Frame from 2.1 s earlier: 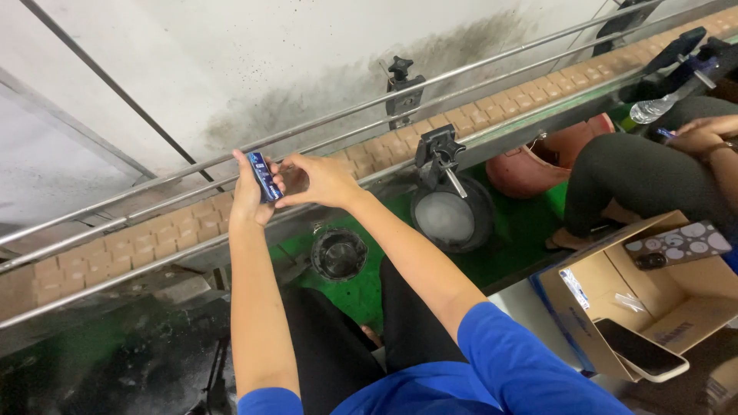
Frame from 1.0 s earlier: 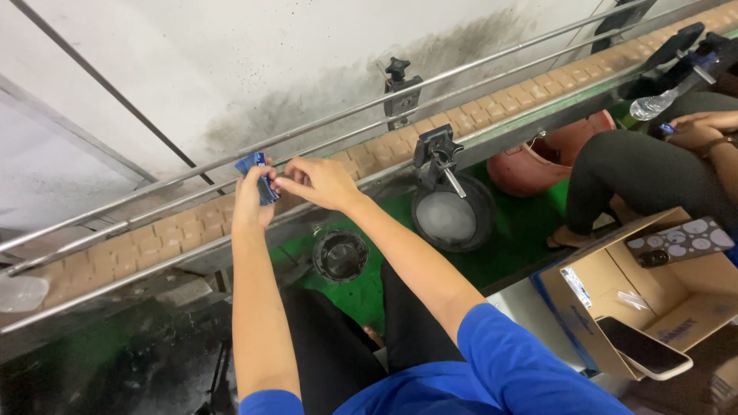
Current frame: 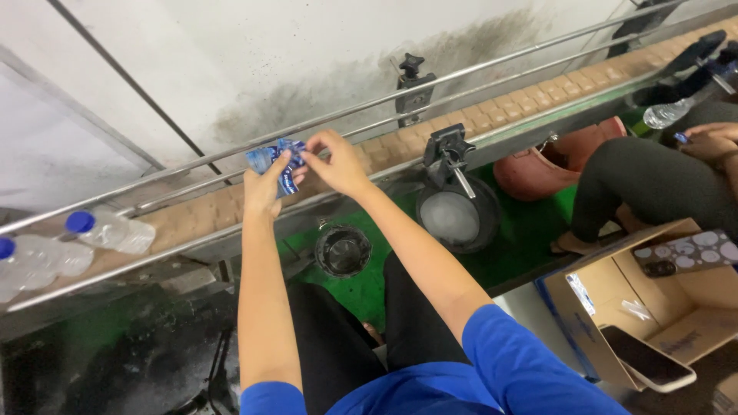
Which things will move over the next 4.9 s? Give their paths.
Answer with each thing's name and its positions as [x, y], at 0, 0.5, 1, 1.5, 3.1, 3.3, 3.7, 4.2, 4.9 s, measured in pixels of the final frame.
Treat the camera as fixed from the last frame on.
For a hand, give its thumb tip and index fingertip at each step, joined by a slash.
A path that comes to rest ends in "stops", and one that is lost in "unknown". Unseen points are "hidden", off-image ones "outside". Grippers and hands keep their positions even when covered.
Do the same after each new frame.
stack of blue label sleeves: [274, 165] [284, 161] [355, 295] [357, 294] hidden hidden [345, 295] [347, 299] [356, 294]
blue label sleeve: [296, 150] [286, 149] [263, 166] [99, 236] [558, 125] stops
blue label sleeve: hidden hidden hidden hidden hidden hidden hidden [347, 295] [310, 157]
left hand: [291, 150]/[288, 158] [303, 157]/[294, 164] [370, 297]/[357, 292] [368, 288]/[365, 294] unknown
right hand: [302, 155]/[305, 148] [316, 137]/[320, 130] [305, 143]/[307, 139] [232, 175]/[236, 165] [356, 177]/[364, 150] [351, 257]/[348, 238] [362, 272]/[358, 274] [363, 274]/[362, 274] [350, 142]/[343, 116]

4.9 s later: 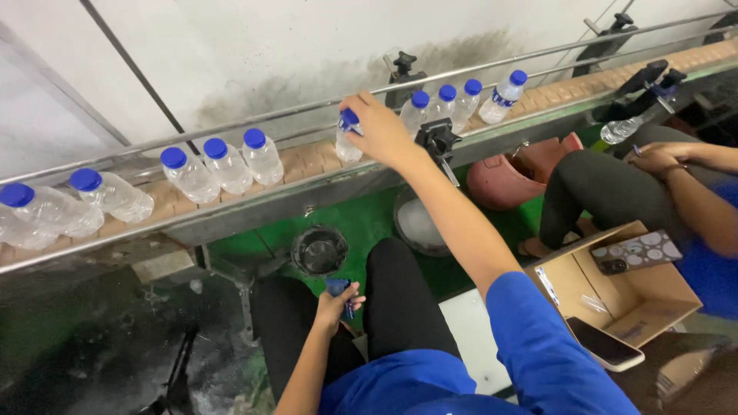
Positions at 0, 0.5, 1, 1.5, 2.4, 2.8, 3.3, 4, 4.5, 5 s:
stack of blue label sleeves: [340, 292] [339, 292] [335, 294] [323, 270] [322, 251] [313, 250] [298, 256] [303, 257] stops
blue label sleeve: [347, 122] [379, 126] [555, 96] stops
blue label sleeve: hidden hidden hidden [304, 175] [328, 151] [400, 141] stops
blue label sleeve: hidden hidden hidden hidden hidden hidden [255, 233] [273, 147] [330, 150] [578, 110]
left hand: [360, 282]/[354, 287] [354, 287]/[352, 282] [353, 282]/[344, 283] [326, 248]/[331, 256] [335, 239]/[328, 237] [326, 234]/[314, 239] [301, 233]/[296, 235] [306, 240]/[302, 241] [314, 237]/[311, 238] [316, 238]/[306, 242]
right hand: [347, 136]/[342, 110] [368, 140]/[364, 97] [345, 289]/[346, 270] [306, 186]/[312, 176] [341, 162]/[324, 133] [327, 238]/[319, 204] [273, 228]/[277, 220] [292, 159]/[280, 131] [345, 155]/[329, 127] [319, 215]/[323, 187]

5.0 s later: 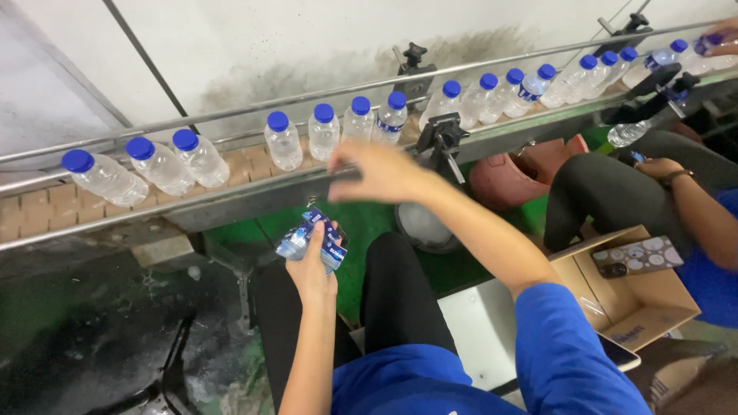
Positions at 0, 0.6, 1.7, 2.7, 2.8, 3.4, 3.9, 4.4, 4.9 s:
stack of blue label sleeves: [314, 241] [319, 250] [322, 250] [334, 243] [327, 241] [309, 239] [310, 241] [345, 289] [317, 310]
blue label sleeve: hidden [287, 124] [356, 128] [726, 6] stops
blue label sleeve: hidden hidden hidden hidden hidden hidden [299, 124] [366, 125] [424, 92]
left hand: [322, 223]/[311, 228] [313, 223]/[322, 230] [319, 224]/[325, 232] [348, 227]/[345, 227] [348, 227]/[341, 227] [317, 221]/[316, 224] [324, 227]/[324, 231] [369, 290]/[364, 291] [338, 311]/[334, 308]
right hand: [327, 199]/[332, 172] [273, 139]/[280, 125] [360, 143]/[344, 112] [355, 283]/[303, 207] [348, 282]/[310, 200] [314, 221]/[312, 210] [304, 142]/[294, 112] [347, 146]/[334, 116] [371, 135]/[361, 89]

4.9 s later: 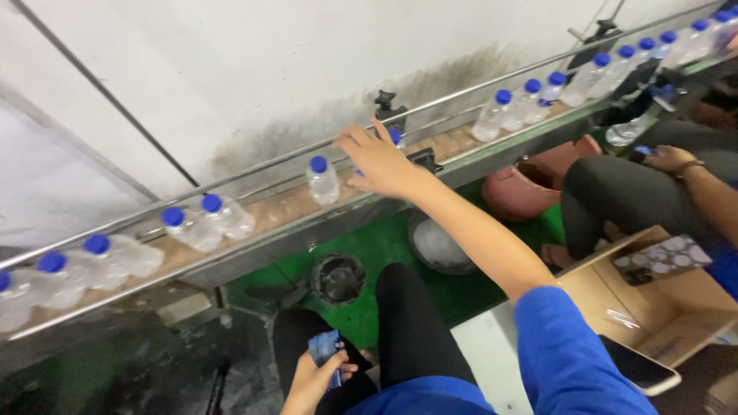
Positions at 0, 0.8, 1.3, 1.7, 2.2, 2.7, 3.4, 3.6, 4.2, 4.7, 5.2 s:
stack of blue label sleeves: [326, 352] [330, 330] [334, 308] [352, 322] [326, 314] [310, 310] [331, 310] [339, 321] [343, 322] [324, 310] [322, 317]
blue label sleeve: [336, 173] [417, 106] stops
blue label sleeve: hidden hidden [320, 255] [225, 167] [284, 182] [495, 92] stops
blue label sleeve: hidden hidden hidden hidden hidden hidden [248, 200] [239, 189] [302, 195] [600, 99] [600, 99]
left hand: [345, 350]/[343, 347] [350, 326]/[344, 316] [353, 299]/[354, 298] [370, 317]/[372, 320] [342, 313]/[346, 307] [327, 299]/[324, 293] [344, 292]/[343, 297] [353, 305]/[356, 307] [357, 307]/[358, 308] [343, 302]/[335, 296] [333, 298]/[329, 297]
right hand: [351, 182]/[334, 144] [348, 325]/[340, 305] [348, 266]/[348, 261] [258, 187]/[264, 183] [318, 186]/[295, 174] [325, 298]/[311, 254] [259, 212]/[264, 202] [246, 192]/[255, 189] [316, 201]/[290, 175] [325, 229]/[329, 191] [322, 319]/[322, 307]

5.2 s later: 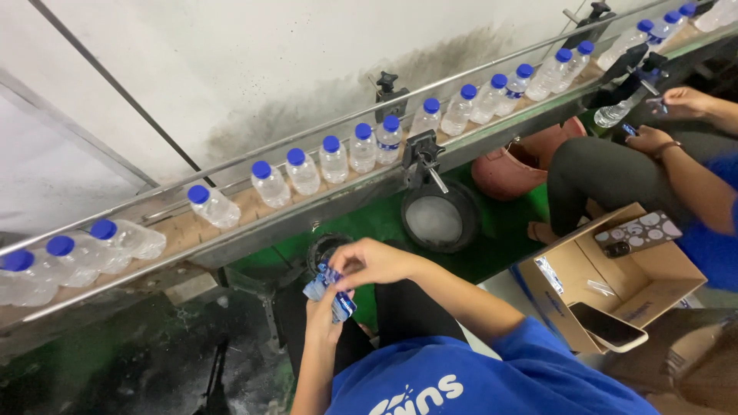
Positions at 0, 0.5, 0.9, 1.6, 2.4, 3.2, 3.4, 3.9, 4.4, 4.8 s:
stack of blue label sleeves: [329, 294] [337, 305] [341, 304] [338, 306] [350, 309] [361, 307] [357, 307] [356, 295] [347, 295] [354, 295]
blue label sleeve: [331, 274] [291, 160] [324, 167] [521, 152] stops
blue label sleeve: hidden hidden hidden hidden [349, 282] [335, 170] [352, 165] [429, 144] [536, 114] [536, 114]
left hand: [339, 275]/[335, 275] [347, 293]/[345, 292] [352, 296]/[353, 294] [350, 294]/[350, 291] [355, 292]/[361, 294] [369, 289]/[374, 295] [367, 291]/[369, 296] [371, 289]/[368, 287] [356, 280]/[353, 280] [363, 279]/[365, 279]
right hand: [336, 293]/[336, 282] [305, 168]/[287, 142] [338, 172]/[322, 150] [358, 283]/[359, 282] [352, 267]/[356, 265] [329, 157]/[325, 136] [348, 162]/[340, 144] [358, 145]/[358, 110] [356, 288]/[351, 273] [354, 254]/[355, 252]

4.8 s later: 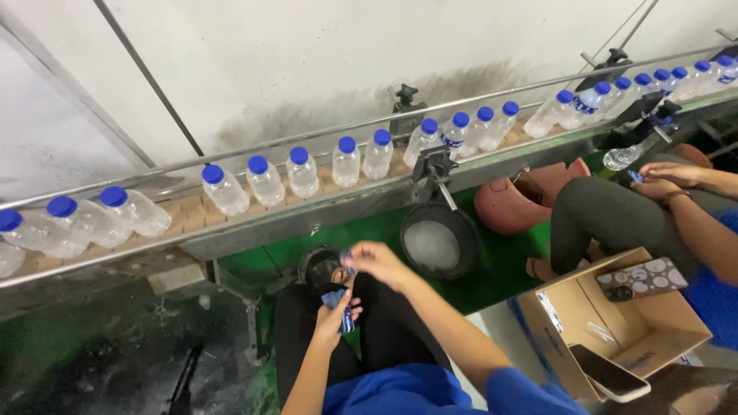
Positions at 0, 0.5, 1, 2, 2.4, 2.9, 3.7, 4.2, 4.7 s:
blue label sleeve: [347, 262] [331, 149] [426, 162] stops
blue label sleeve: hidden hidden hidden [338, 283] [308, 292] [315, 160] [407, 144] stops
left hand: [351, 291]/[353, 291] [354, 293]/[354, 296] [349, 298]/[349, 294] [337, 287]/[335, 294] [337, 287]/[334, 290] [345, 289]/[344, 292] [348, 293]/[347, 291] [335, 288]/[339, 292] [346, 289]/[349, 296]
right hand: [345, 263]/[346, 261] [337, 159]/[335, 144] [361, 160]/[362, 118] [340, 288]/[341, 283] [332, 284]/[332, 279] [344, 149]/[347, 129] [380, 182]/[378, 175] [339, 293]/[341, 289] [334, 174]/[340, 180]

